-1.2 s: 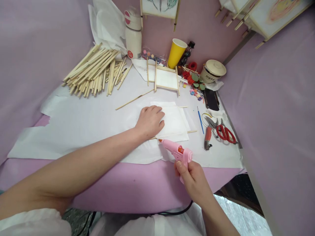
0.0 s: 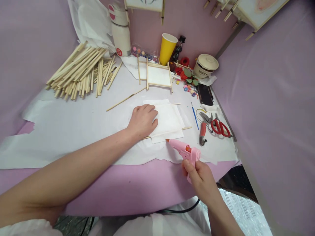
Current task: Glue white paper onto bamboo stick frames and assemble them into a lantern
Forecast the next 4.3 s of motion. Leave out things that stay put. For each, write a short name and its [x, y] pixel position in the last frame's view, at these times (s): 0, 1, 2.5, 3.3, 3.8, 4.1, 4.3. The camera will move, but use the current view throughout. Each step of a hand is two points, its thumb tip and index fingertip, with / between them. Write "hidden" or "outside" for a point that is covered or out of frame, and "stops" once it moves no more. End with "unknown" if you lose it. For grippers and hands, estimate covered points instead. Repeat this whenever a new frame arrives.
pink hot glue gun: [186, 152] [198, 149] [191, 149] [196, 148] [200, 147] [186, 148] [181, 149]
right hand: [184, 159]/[185, 174] [196, 154]/[196, 171] [189, 156]/[188, 168] [193, 154]/[195, 171] [197, 154]/[193, 165] [184, 156]/[184, 170] [179, 155]/[179, 169]

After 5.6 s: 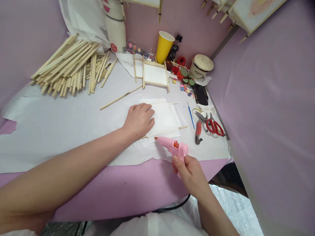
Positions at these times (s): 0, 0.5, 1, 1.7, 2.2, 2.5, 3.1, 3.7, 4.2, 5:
pink hot glue gun: [175, 148] [177, 148] [188, 145] [191, 144] [191, 143] [191, 142] [193, 139] [190, 133] [176, 129] [73, 122]
left hand: [152, 118]/[154, 115] [152, 118]/[154, 115] [152, 118]/[154, 115] [152, 118]/[154, 115] [152, 118]/[154, 116] [153, 118]/[154, 116] [152, 116]/[156, 110] [184, 152]/[184, 150] [173, 158]/[175, 145] [70, 143]/[59, 131]
right hand: [173, 155]/[176, 171] [175, 155]/[178, 171] [185, 151]/[184, 166] [189, 149]/[189, 166] [189, 149]/[186, 162] [189, 149]/[185, 158] [200, 143]/[180, 142] [196, 141]/[178, 133] [182, 148]/[166, 137] [175, 159]/[171, 151]

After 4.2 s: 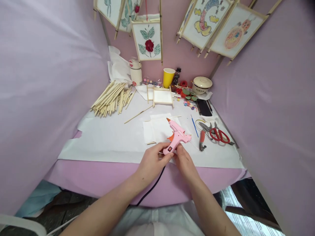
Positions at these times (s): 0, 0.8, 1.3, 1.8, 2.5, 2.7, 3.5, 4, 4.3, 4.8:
pink hot glue gun: [177, 134] [110, 131] stops
bamboo frame with white paper flaps: [162, 129] [162, 129] [162, 129] [170, 132] [167, 131] stops
left hand: [172, 153]/[175, 145] [109, 142]/[105, 135] [148, 142]/[149, 144] [150, 144]/[151, 145] [149, 145]/[151, 148] [149, 146]/[151, 148] [149, 146]/[151, 149] [150, 147]/[150, 150] [158, 151]/[159, 143] [178, 165]/[173, 144]
right hand: [179, 146]/[169, 141] [177, 157]/[174, 153] [169, 166]/[169, 151] [171, 157]/[170, 146] [170, 156]/[170, 144] [169, 155]/[169, 143] [157, 161]/[161, 146] [153, 159]/[158, 142] [171, 159]/[172, 147] [178, 154]/[176, 142]

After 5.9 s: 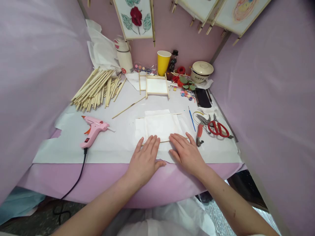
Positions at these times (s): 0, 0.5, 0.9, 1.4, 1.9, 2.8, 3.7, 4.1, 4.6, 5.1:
pink hot glue gun: [94, 128] [94, 128] [94, 128] [94, 128] [94, 128] [94, 128] [94, 129] [112, 125] [181, 145] [167, 152]
left hand: [167, 161]/[161, 139] [164, 162]/[160, 139] [153, 155]/[150, 140] [190, 175]/[179, 149] [154, 153]/[151, 140] [182, 170]/[173, 146] [93, 144]/[86, 139] [107, 145]/[105, 141] [170, 169]/[170, 160] [143, 133]/[150, 129]
right hand: [170, 149]/[168, 137] [175, 147]/[172, 134] [179, 146]/[176, 146] [177, 132]/[173, 123] [169, 121]/[163, 114] [171, 121]/[169, 117] [167, 139]/[164, 132] [150, 159]/[145, 150] [171, 153]/[167, 147] [160, 163]/[156, 162]

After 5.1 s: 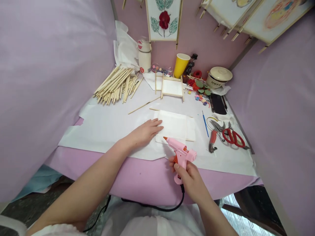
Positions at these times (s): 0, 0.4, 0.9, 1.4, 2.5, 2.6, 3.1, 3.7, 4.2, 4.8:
pink hot glue gun: [181, 153] [180, 149] [174, 147] [172, 147] [173, 151] [173, 151] [177, 152] [180, 151] [187, 152] [194, 151]
left hand: [158, 131]/[164, 128] [162, 134]/[162, 126] [151, 129]/[159, 123] stops
right hand: [175, 162]/[169, 161] [173, 156]/[169, 158] [168, 156]/[165, 159] [166, 154]/[167, 164] [168, 159]/[170, 172] [167, 159]/[171, 173] [170, 160]/[173, 174] [174, 159]/[177, 173] [180, 159]/[182, 172] [187, 157]/[186, 170]

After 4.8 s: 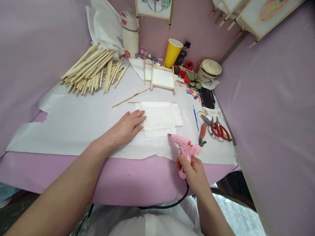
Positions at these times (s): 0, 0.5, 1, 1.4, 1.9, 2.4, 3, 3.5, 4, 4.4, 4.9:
pink hot glue gun: [186, 147] [189, 148] [192, 140] [191, 140] [191, 140] [192, 145] [192, 147] [198, 148] [167, 145] [167, 145] [171, 144]
right hand: [179, 155]/[178, 167] [182, 154]/[183, 169] [184, 146]/[182, 157] [184, 145]/[184, 159] [184, 146]/[185, 161] [185, 151]/[185, 164] [185, 152]/[187, 167] [188, 154]/[184, 159] [162, 153]/[162, 163] [162, 153]/[166, 166] [165, 152]/[167, 165]

